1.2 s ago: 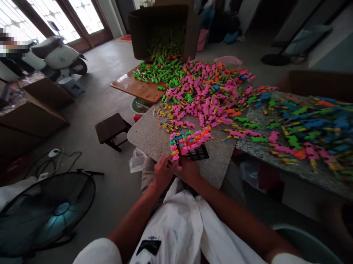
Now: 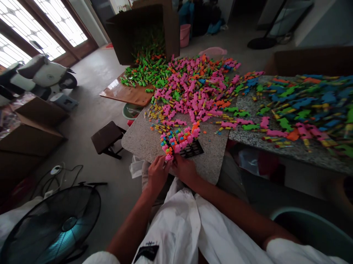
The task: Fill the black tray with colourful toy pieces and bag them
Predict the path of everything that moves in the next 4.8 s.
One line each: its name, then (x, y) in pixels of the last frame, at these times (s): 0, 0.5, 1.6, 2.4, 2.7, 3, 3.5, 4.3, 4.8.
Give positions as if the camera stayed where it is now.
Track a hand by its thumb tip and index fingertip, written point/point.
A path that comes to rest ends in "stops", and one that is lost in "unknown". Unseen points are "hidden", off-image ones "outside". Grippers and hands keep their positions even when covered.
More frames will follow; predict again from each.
left hand: (170, 161)/(170, 158) (168, 160)/(169, 157) (169, 157)/(167, 158) (167, 157)/(165, 156) (166, 157)/(162, 157) (168, 158)/(163, 157) (168, 158)/(164, 156) (166, 162)/(165, 158) (167, 166)/(170, 160)

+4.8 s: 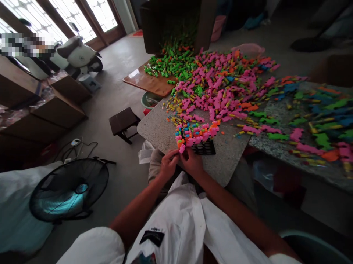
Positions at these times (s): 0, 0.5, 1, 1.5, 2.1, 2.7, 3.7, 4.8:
left hand: (178, 156)/(182, 152) (188, 160)/(190, 155) (189, 160)/(190, 154) (188, 158)/(187, 155) (179, 156)/(180, 150) (183, 154)/(184, 150) (185, 155)/(181, 145) (183, 155)/(185, 152)
right hand: (181, 154)/(183, 150) (191, 157)/(191, 153) (193, 158)/(191, 153) (189, 158)/(189, 151) (187, 155)/(188, 152) (188, 154)/(186, 147) stops

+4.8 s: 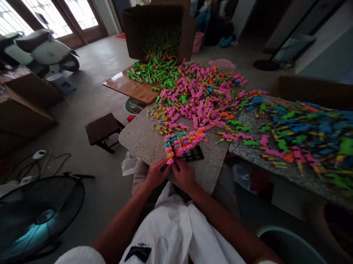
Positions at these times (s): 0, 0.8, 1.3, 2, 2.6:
black tray holding colourful toy pieces: (185, 147) (184, 146) (179, 147) (175, 149) (174, 152)
left hand: (170, 166)/(172, 163) (169, 164)/(169, 161) (160, 154)/(160, 144) (161, 159)/(163, 155) (162, 162)/(164, 160)
right hand: (174, 163)/(172, 159) (172, 163)/(171, 159) (193, 159)/(191, 155) (190, 158)/(189, 152) (175, 172)/(174, 170)

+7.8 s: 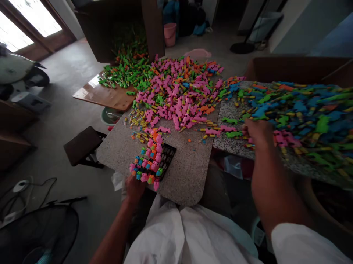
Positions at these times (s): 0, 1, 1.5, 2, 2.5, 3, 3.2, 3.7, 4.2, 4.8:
blue toy pen: hidden (185, 148) (186, 147) (186, 147) (182, 146) (174, 155) (170, 158) (166, 159) stops
right hand: (245, 121)/(240, 127) (183, 151)/(191, 155) (197, 129)/(201, 130) (186, 152)/(192, 153) (184, 155)/(187, 158) (167, 161)/(171, 166) (167, 164)/(168, 164) (165, 164)/(165, 162) stops

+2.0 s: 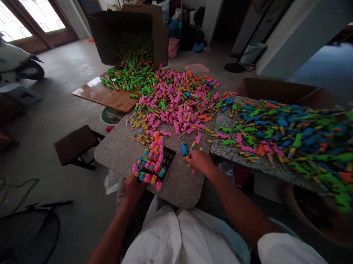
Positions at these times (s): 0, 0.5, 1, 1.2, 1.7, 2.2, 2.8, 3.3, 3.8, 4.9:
blue toy pen: (185, 150) (181, 149) (173, 158) (169, 161) (165, 162) (163, 163) (163, 161) hidden hidden hidden
right hand: (185, 155)/(191, 157) (184, 158)/(186, 161) (167, 163)/(171, 168) (167, 166)/(167, 166) (164, 166)/(164, 164) (163, 166)/(163, 167) (163, 167)/(163, 166) (212, 116)/(209, 113) (206, 116)/(208, 118) (167, 167)/(165, 168)

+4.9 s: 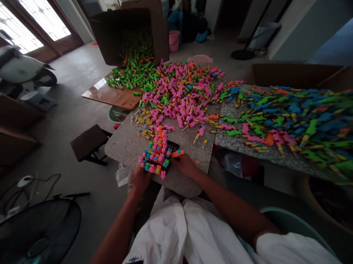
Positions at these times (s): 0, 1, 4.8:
right hand: (172, 159)/(169, 160) (171, 158)/(170, 160) (205, 111)/(203, 116)

